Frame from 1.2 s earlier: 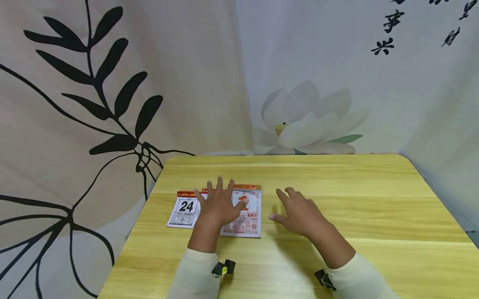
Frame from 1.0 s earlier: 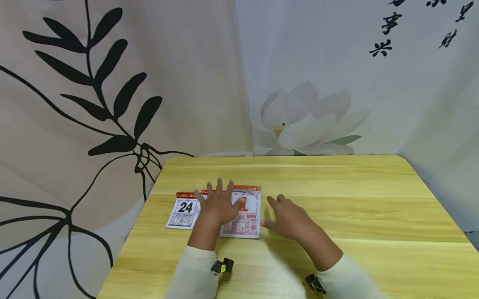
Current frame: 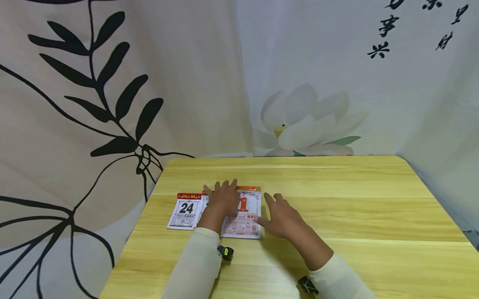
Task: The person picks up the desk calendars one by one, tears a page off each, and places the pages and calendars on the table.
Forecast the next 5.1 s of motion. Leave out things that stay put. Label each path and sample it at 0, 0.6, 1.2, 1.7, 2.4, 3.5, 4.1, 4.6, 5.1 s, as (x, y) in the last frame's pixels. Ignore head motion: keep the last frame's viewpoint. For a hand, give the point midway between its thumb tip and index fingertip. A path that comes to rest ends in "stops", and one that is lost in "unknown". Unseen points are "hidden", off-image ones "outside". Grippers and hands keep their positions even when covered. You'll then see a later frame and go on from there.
large tear-off calendar with orange-gold binding: (242, 213) (242, 212) (245, 212) (247, 210) (250, 207) (258, 202) (265, 197) (272, 194) (275, 188)
left hand: (234, 187) (231, 187) (235, 186) (240, 183) (243, 178) (246, 172) (248, 166) (254, 161) (256, 155)
right hand: (257, 206) (264, 200) (270, 199) unknown

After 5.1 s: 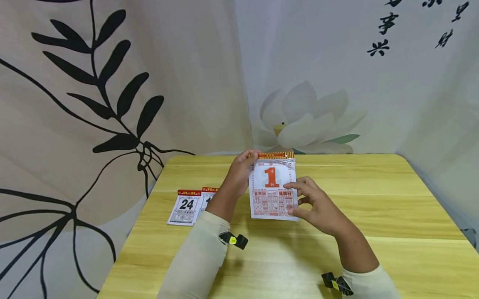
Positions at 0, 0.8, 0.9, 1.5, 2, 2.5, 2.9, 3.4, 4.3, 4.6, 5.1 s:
right hand: (281, 198) (281, 199) (281, 198) (291, 182) (291, 185) (287, 188) (285, 190) (269, 200) (258, 207) stops

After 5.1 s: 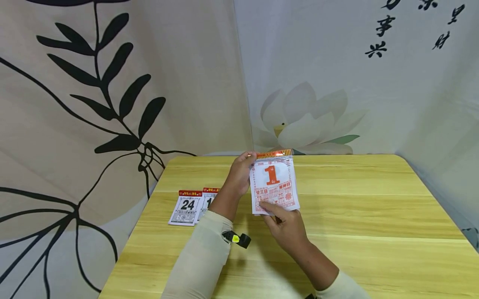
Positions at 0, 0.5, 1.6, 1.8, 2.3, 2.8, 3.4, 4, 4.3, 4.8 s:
large tear-off calendar with orange-gold binding: (273, 183) (274, 182) (272, 186) (272, 186) (269, 189) (269, 189) (270, 191) (270, 193) stops
calendar page with red number 1: (274, 185) (275, 185) (279, 181) (280, 182) (278, 178) (283, 177) (288, 179) (295, 181) (299, 184) (305, 185)
right hand: (257, 209) (258, 208) (265, 197) (267, 196) (276, 193) (287, 191) (297, 189) (305, 193) (310, 194) (320, 193)

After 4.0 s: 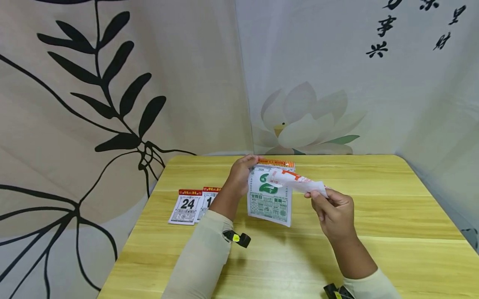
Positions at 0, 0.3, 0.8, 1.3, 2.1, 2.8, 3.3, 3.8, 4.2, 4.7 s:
large tear-off calendar with orange-gold binding: (270, 193) (270, 194) (270, 195) (270, 196) (270, 194) (272, 193) (261, 189) (276, 197) (290, 202) (303, 207)
calendar page with red number 1: (296, 180) (300, 183) (306, 185) (310, 188) (307, 187) (308, 185) (343, 175) (349, 178) (347, 178) (357, 184)
left hand: (256, 157) (257, 158) (257, 159) (260, 160) (256, 159) (257, 158) (245, 160) (261, 165) (274, 172) (286, 177)
right hand: (306, 192) (311, 193) (321, 193) (325, 198) (316, 188) (315, 191) (347, 187) (350, 185) (347, 185) (350, 190)

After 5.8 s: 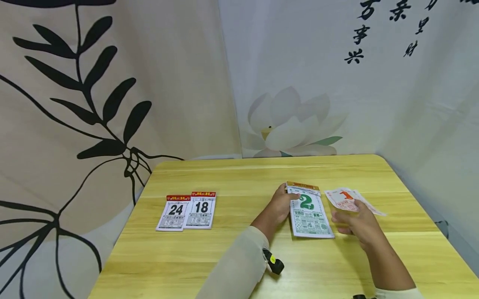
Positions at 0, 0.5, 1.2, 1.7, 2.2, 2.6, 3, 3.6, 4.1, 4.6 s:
left hand: (291, 188) (292, 187) (290, 185) (287, 184) (277, 183) (269, 181) (256, 180) (230, 182) (209, 182) (195, 184)
right hand: (340, 205) (338, 210) (339, 219) (334, 216) (321, 209) (307, 202) (294, 194) (277, 197) (273, 198) (267, 199)

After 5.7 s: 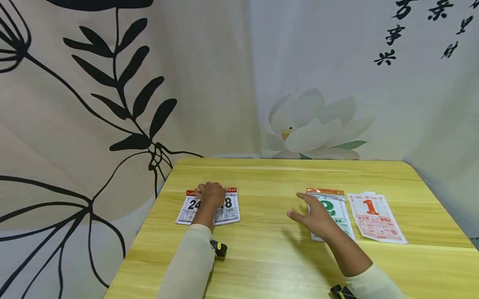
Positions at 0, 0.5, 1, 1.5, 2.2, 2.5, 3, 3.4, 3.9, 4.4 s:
small red-topped calendar showing 18: (226, 206) (236, 202) (245, 199) (252, 197) (266, 197) (271, 199) (276, 200) stops
left hand: (220, 188) (233, 184) (242, 181) (248, 178) (259, 178) (264, 180) (269, 180) stops
right hand: (287, 203) (289, 204) (289, 202) (288, 205) (282, 210) (278, 210) (280, 211) (281, 211) (282, 212) (285, 207)

